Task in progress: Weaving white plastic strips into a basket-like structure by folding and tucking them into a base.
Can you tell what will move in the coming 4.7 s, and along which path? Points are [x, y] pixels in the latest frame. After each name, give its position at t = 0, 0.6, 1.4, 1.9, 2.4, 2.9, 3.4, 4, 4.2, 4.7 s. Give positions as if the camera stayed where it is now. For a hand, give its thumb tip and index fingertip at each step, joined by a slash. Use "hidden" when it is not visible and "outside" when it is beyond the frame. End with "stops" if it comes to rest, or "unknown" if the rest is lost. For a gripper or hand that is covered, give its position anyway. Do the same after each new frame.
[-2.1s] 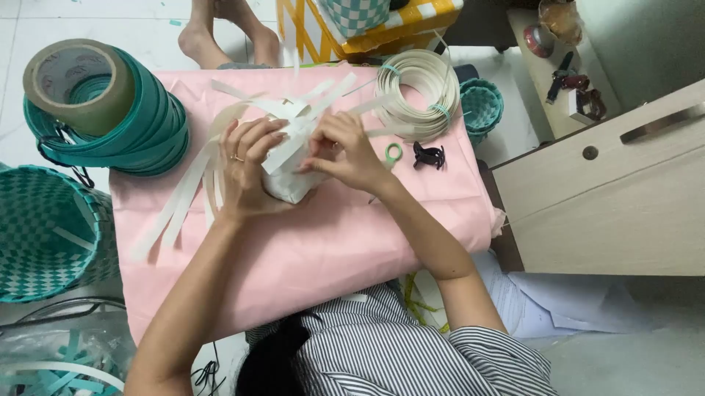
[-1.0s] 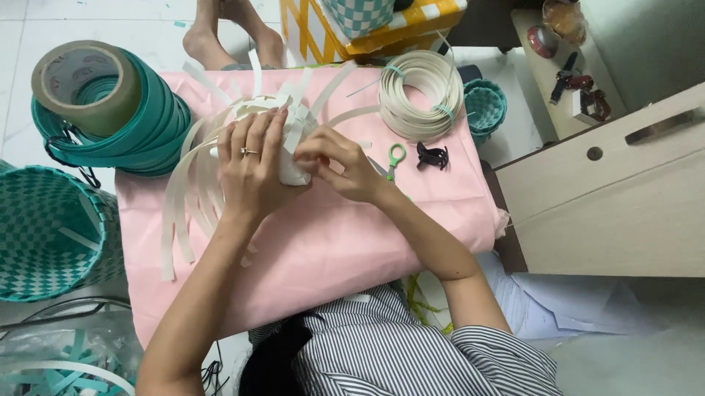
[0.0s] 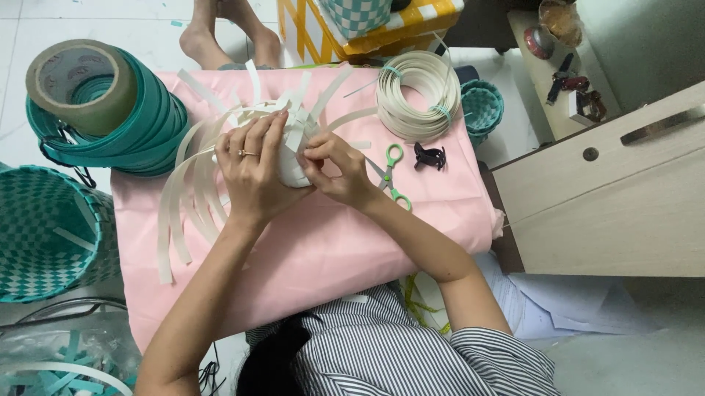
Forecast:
left hand: [309, 159]/[288, 110] [315, 158]/[285, 110] [308, 156]/[283, 113] [309, 158]/[283, 112] [309, 162]/[284, 115] [308, 159]/[283, 115] [308, 158]/[282, 113] [320, 169]/[274, 110] [320, 171]/[274, 111] [322, 175]/[285, 113]
right hand: [301, 155]/[304, 155] [302, 157]/[299, 155] [305, 157]/[302, 159] [305, 153]/[300, 152] [305, 161]/[304, 161] [302, 156]/[295, 153] [301, 158]/[297, 143] [299, 163]/[292, 157] [297, 165]/[288, 160] [298, 157]/[306, 112]

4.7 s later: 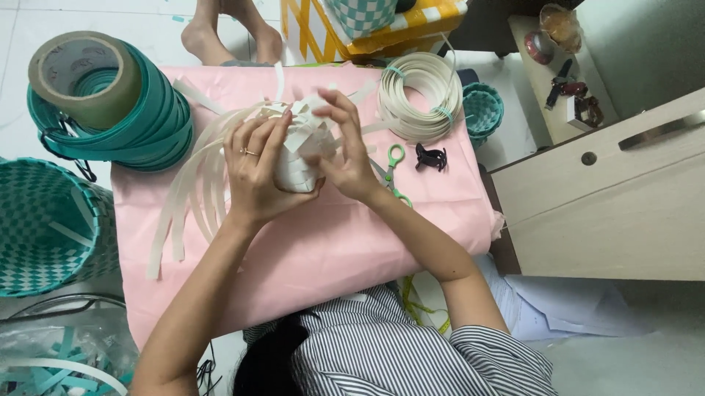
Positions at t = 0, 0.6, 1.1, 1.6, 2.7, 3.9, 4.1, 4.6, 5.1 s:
partly woven white plastic basket: [290, 148] [289, 150] [288, 152] [285, 137] [289, 141] [307, 162] [309, 162] [312, 169] [311, 168]
left hand: [325, 174]/[290, 110] [316, 178]/[271, 127] [314, 181]/[276, 128] [308, 170]/[265, 115] [296, 158]/[296, 130] [332, 185]/[285, 124] [335, 188]/[295, 122] [338, 191]/[318, 138] [329, 185]/[311, 139]
right hand: [302, 155]/[312, 110] [344, 118]/[338, 126] [325, 142]/[327, 149] [352, 114]/[342, 123] [320, 159]/[315, 133] [293, 174]/[297, 141] [320, 158]/[317, 135] [327, 151]/[313, 143] [327, 148]/[332, 150]

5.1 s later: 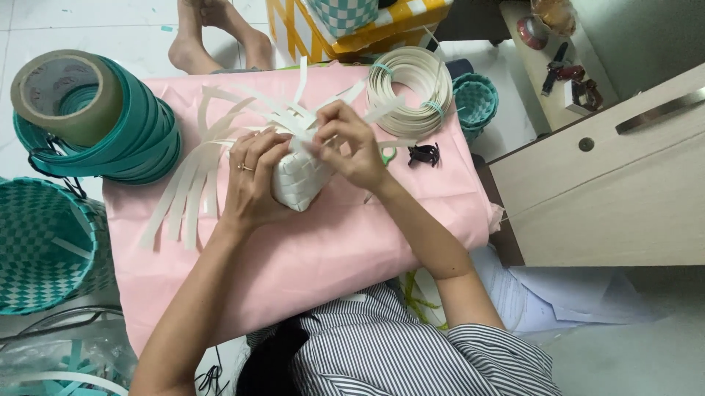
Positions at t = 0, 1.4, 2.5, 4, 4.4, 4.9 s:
partly woven white plastic basket: [295, 168] [293, 168] [296, 169] [284, 159] [288, 159] [290, 159]
left hand: [317, 184]/[293, 139] [316, 182]/[290, 141] [318, 187]/[292, 142] [302, 178]/[294, 130] [302, 175]/[300, 129] [305, 183]/[300, 132]
right hand: [310, 147]/[316, 149] [307, 152]/[304, 149] [317, 141]/[310, 139] [331, 150]/[309, 128] [299, 151]/[307, 147] [309, 140]/[317, 140]

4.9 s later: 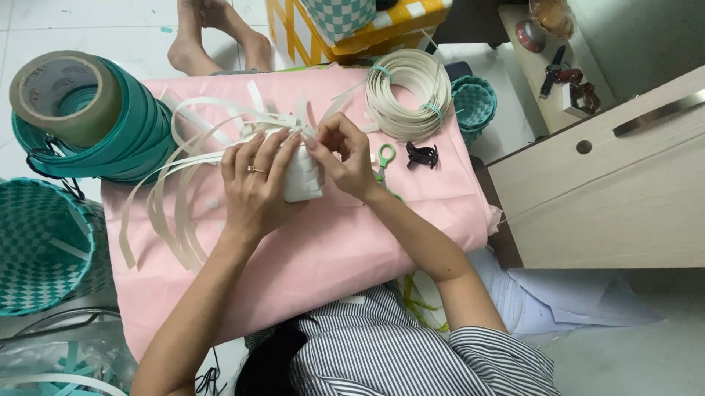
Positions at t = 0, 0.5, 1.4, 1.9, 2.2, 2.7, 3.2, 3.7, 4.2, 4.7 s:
partly woven white plastic basket: [290, 161] [289, 161] [288, 162] [281, 148] [282, 143] [284, 125] [263, 125] [279, 136] [286, 144] [290, 148]
left hand: [305, 185]/[300, 134] [305, 184]/[299, 131] [311, 182]/[297, 132] [283, 163]/[290, 163] [282, 159]/[295, 168] [316, 200]/[203, 114] [291, 162]/[213, 95] [297, 176]/[254, 109] [304, 184]/[239, 109] [297, 195]/[238, 106]
right hand: [308, 142]/[316, 142] [306, 143]/[321, 144] [301, 147]/[299, 142] [369, 92]/[351, 110] [331, 112]/[335, 100] [344, 119]/[338, 126] [332, 114]/[343, 139] [329, 123]/[326, 89] [322, 131]/[321, 103] [317, 140]/[321, 102]

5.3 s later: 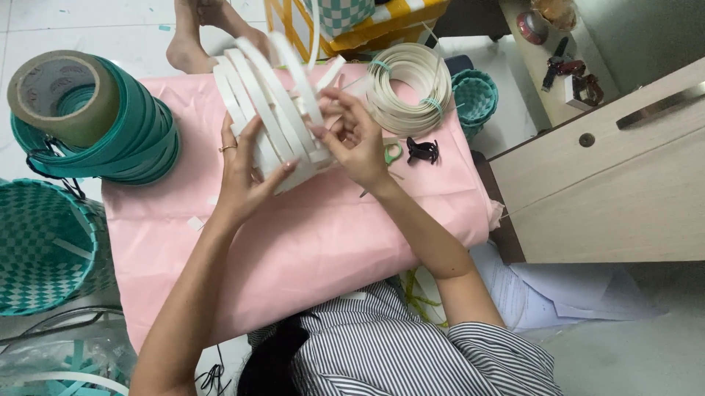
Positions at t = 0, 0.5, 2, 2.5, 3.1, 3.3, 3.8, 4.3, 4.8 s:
partly woven white plastic basket: [287, 143] [281, 138] [281, 132] [278, 135] [282, 136] [286, 132] stops
left hand: [297, 166]/[265, 115] [276, 141]/[223, 125] [289, 155]/[254, 129] [281, 147]/[264, 160] [277, 151]/[267, 148] [286, 154]/[245, 112] [285, 137]/[260, 120] [273, 133]/[257, 147] [269, 126]/[264, 141]
right hand: [313, 129]/[325, 93] [304, 139]/[305, 133] [308, 126]/[302, 121] [290, 137]/[281, 127] [283, 148]/[274, 137] [281, 133]/[284, 129] [318, 116]/[319, 110] [320, 121]/[324, 112] [318, 116]/[321, 101]

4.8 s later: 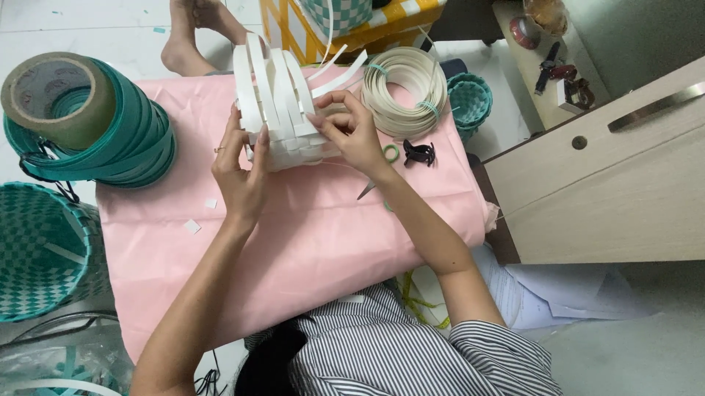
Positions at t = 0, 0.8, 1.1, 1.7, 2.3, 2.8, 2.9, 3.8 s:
partly woven white plastic basket: [284, 132] [281, 153] [281, 153] [281, 159] [285, 162] [282, 159] [282, 160] [288, 151]
left hand: [266, 129]/[261, 144] [250, 140]/[249, 159] [250, 141]/[250, 161] [232, 145]/[247, 165] [283, 181]/[242, 118] [310, 198]/[246, 110] [307, 196]/[248, 112] [280, 159]/[269, 159]
right hand: [315, 119]/[318, 105] [303, 139]/[305, 122] [304, 136]/[305, 127] [267, 139]/[256, 139] [274, 145]/[282, 146] [283, 169]/[294, 161] [284, 175]/[295, 167] [316, 129]/[306, 124]

